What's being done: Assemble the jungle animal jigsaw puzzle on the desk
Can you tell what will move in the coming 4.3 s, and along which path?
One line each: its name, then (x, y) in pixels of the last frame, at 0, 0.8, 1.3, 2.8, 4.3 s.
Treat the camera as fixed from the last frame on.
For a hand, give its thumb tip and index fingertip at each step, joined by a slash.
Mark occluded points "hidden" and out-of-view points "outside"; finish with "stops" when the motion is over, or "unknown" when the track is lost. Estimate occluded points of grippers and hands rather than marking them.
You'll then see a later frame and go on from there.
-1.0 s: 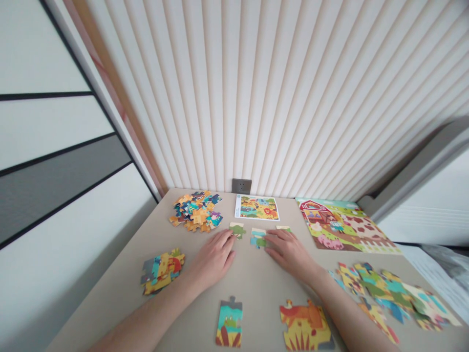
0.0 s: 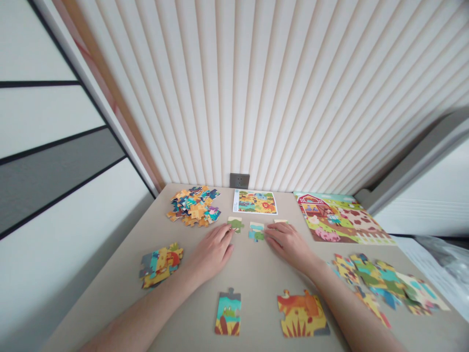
green tree corner puzzle piece: (281, 222) (281, 222) (283, 228) (282, 230) (288, 231)
blue sky and bush puzzle piece: (256, 232) (256, 232) (256, 232) (268, 227) (274, 229)
left hand: (231, 245)/(237, 233) (231, 245)/(237, 232) (232, 244)/(239, 232) (258, 247)/(266, 239) (239, 239)/(247, 231)
right hand: (271, 238)/(264, 234) (267, 246)/(258, 240) (287, 234)/(280, 221) (285, 237)/(278, 222) (287, 234)/(280, 226)

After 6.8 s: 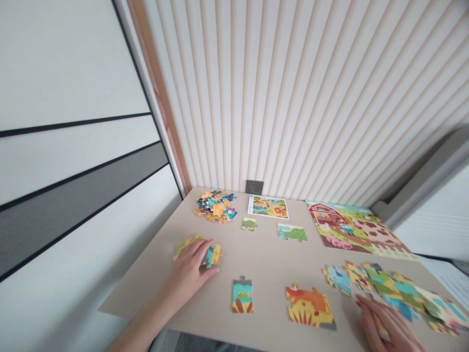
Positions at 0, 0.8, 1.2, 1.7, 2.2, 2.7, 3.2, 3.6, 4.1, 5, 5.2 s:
yellow, blue and grey puzzle piece: (212, 256) (229, 250) (229, 250) (239, 253) (243, 250) (243, 251) (245, 263) stops
left hand: (213, 263)/(214, 240) (191, 256)/(188, 239) (206, 255)/(212, 236) (235, 246)/(238, 238) (233, 254)/(244, 245) (234, 259)/(246, 244) (236, 272)/(247, 255) (236, 276)/(247, 257) (235, 273)/(245, 257) (236, 282)/(246, 260) (235, 281)/(245, 260)

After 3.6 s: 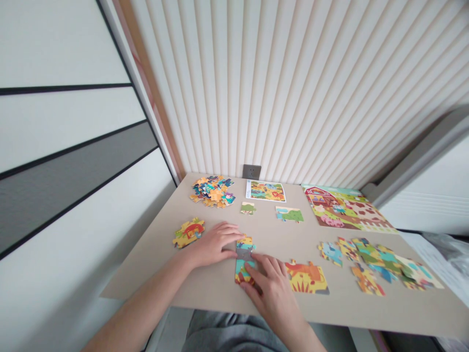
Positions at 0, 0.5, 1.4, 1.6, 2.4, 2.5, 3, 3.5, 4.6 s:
light blue elephant puzzle piece: (331, 252) (331, 252) (331, 252) (331, 252) (331, 252) (331, 252) (331, 252) (331, 252) (312, 244)
left hand: (238, 256)/(248, 238) (237, 254)/(246, 239) (238, 261)/(247, 242) (237, 261)/(246, 242) (238, 231)/(245, 224) (242, 224)/(248, 217) (247, 222)/(251, 214) (245, 222)/(249, 212) (243, 230)/(244, 233)
right hand: (245, 283)/(243, 269) (244, 284)/(241, 271) (293, 292)/(284, 282) (309, 297)/(303, 281) (307, 250)/(302, 237) (298, 237)/(294, 225) (291, 232)/(289, 219) (333, 265)/(328, 255) (322, 256)/(318, 240)

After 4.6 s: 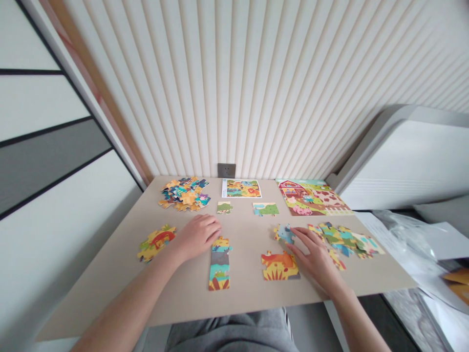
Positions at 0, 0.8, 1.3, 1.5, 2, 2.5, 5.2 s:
light blue elephant puzzle piece: (284, 235) (264, 226) (268, 223) (266, 225) (264, 224) (266, 229) (290, 235)
left hand: (219, 231)/(220, 234) (220, 233)/(222, 235) (221, 235)/(225, 237) (221, 235)/(225, 237) (221, 236)/(225, 237) (220, 235)/(225, 237) (162, 232)/(166, 218)
right hand: (293, 245)/(289, 230) (274, 224)/(264, 218) (278, 227)/(270, 222) (279, 227)/(267, 222) (266, 235)/(265, 218) (275, 238)/(266, 221) (318, 243)/(313, 238)

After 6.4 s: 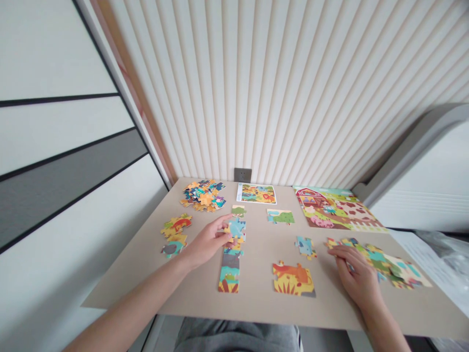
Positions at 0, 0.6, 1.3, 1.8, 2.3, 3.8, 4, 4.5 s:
light blue elephant puzzle piece: (305, 246) (305, 246) (290, 242) (290, 242) (292, 243) stops
blue and yellow elephant puzzle piece: (237, 229) (273, 237) (278, 240) stops
left hand: (234, 233)/(236, 217) (274, 246)/(277, 226) (273, 248)/(277, 234) (274, 249)/(277, 235) (277, 252)/(279, 237) (235, 260)/(245, 252) (215, 274)/(224, 259) (218, 279)/(227, 257)
right hand: (337, 259)/(330, 256) (309, 259)/(303, 238) (294, 254)/(287, 244) (295, 254)/(286, 247) (305, 249)/(296, 240) (321, 236)/(313, 228) (319, 239)/(311, 235) (302, 308)/(292, 289)

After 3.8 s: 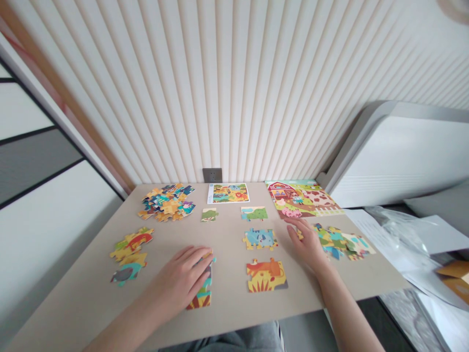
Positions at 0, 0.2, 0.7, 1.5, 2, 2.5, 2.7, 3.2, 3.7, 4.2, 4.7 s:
red-maned lion puzzle piece: (139, 240) (139, 240) (139, 240) (139, 240) (139, 240) (139, 240) (136, 241) (141, 235) (255, 255) (256, 258) (258, 260)
left hand: (205, 270)/(217, 258) (183, 291)/(194, 271) (187, 295)/(196, 269) (189, 295)/(196, 269) (190, 294)/(195, 269) (137, 262)/(125, 244) (141, 249)/(132, 232) (148, 237)/(143, 223) (260, 263)/(259, 237) (246, 263)/(253, 248) (245, 261)/(252, 248)
right hand: (290, 227)/(283, 221) (288, 231)/(281, 228) (276, 302)/(265, 285) (286, 299)/(275, 282) (317, 279)/(313, 267) (305, 256)/(302, 247) (297, 255)/(294, 246) (296, 256)/(292, 249) (268, 256)/(264, 241) (268, 262)/(262, 253) (270, 268)/(264, 261)

